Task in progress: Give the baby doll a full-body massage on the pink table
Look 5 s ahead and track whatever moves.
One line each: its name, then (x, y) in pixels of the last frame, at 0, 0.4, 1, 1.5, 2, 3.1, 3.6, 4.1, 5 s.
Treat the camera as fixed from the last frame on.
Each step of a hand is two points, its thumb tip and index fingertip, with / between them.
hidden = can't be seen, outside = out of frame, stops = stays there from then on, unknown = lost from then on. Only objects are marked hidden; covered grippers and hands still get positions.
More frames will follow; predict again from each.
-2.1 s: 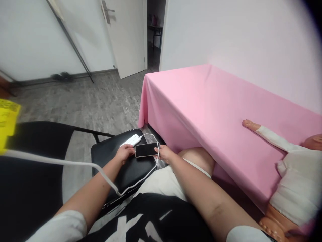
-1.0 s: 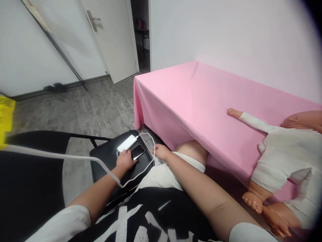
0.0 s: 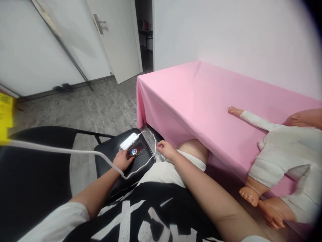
baby doll in white outfit: (289, 151) (289, 151) (289, 151) (289, 151) (289, 151) (289, 151) (265, 138) (270, 139) (266, 140)
left hand: (132, 157)/(128, 151) (137, 156)/(133, 146) (138, 154)/(134, 146) (137, 154)/(135, 146) (143, 154)/(141, 148) outside outside/(305, 95) (317, 104)/(309, 96) (307, 100)/(305, 96)
right hand: (155, 148)/(157, 147) (158, 147)/(159, 146) (164, 157)/(163, 154) (180, 164)/(180, 161) (179, 175)/(177, 170) outside outside outside outside

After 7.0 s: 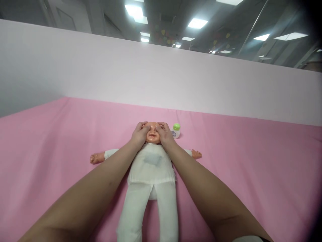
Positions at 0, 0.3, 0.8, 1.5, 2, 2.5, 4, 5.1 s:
baby doll in white outfit: (152, 165) (153, 163) (151, 165) (150, 173) (151, 174) (148, 173) (148, 174) (149, 179)
left hand: (150, 125)/(148, 123) (148, 126)/(147, 123) (150, 128)/(146, 123) (150, 132)/(147, 126) (146, 132)/(147, 125) (149, 131)/(147, 125) (149, 132)/(147, 124) (150, 134)/(145, 129)
right hand: (157, 125)/(158, 123) (158, 127)/(157, 122) (157, 129)/(158, 124) (153, 133)/(156, 126) (157, 133)/(158, 125) (152, 133)/(157, 126) (152, 134)/(156, 127) (152, 135)/(156, 131)

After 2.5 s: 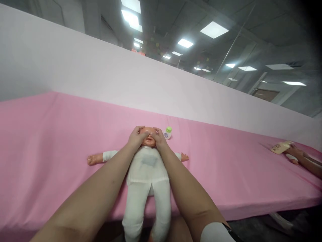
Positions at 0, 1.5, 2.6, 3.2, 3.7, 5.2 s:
left hand: (149, 131)/(145, 127) (149, 133)/(145, 126) (149, 134)/(144, 130) (146, 133)/(145, 129) (151, 133)/(146, 130) (154, 147)/(147, 128)
right hand: (151, 133)/(153, 128) (151, 134)/(153, 129) (151, 134)/(153, 132) (156, 135)/(154, 131) (152, 133)/(155, 132) (154, 144)/(158, 129)

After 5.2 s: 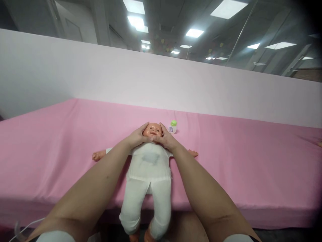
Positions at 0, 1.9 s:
left hand: (154, 139)/(149, 122) (149, 125)/(148, 123)
right hand: (154, 136)/(160, 122) (160, 127)/(159, 122)

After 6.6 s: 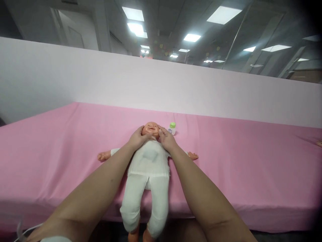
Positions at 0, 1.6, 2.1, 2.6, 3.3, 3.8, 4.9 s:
small bottle with green cap: (172, 128) (171, 128) (172, 132) (171, 134) stops
left hand: (152, 132)/(149, 127) (174, 114)/(174, 123) (172, 121)/(172, 127) (165, 124)/(169, 130) (139, 124)/(153, 126) (124, 124)/(139, 123) (138, 126)/(156, 128)
right hand: (159, 129)/(157, 125) (170, 129)/(170, 126) (172, 133)/(174, 130) (174, 136)/(172, 126) (138, 161)/(137, 135) (136, 173)/(132, 145) (139, 162)/(140, 137)

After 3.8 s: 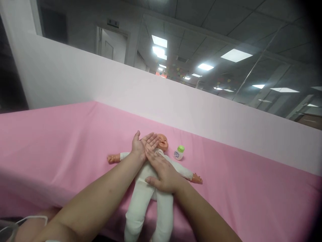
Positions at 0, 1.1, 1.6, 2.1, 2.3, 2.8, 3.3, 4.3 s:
left hand: (140, 131)/(153, 133) (152, 135)/(167, 141) (142, 129)/(157, 133) (157, 134)/(162, 141) (159, 148)/(159, 151) (156, 150)/(153, 152) stops
right hand: (145, 181)/(146, 152) (148, 171)/(153, 147) (144, 189)/(147, 153) (155, 161)/(157, 148) (161, 161)/(158, 154) (155, 215)/(143, 191) (168, 158)/(164, 152) (158, 194)/(149, 178)

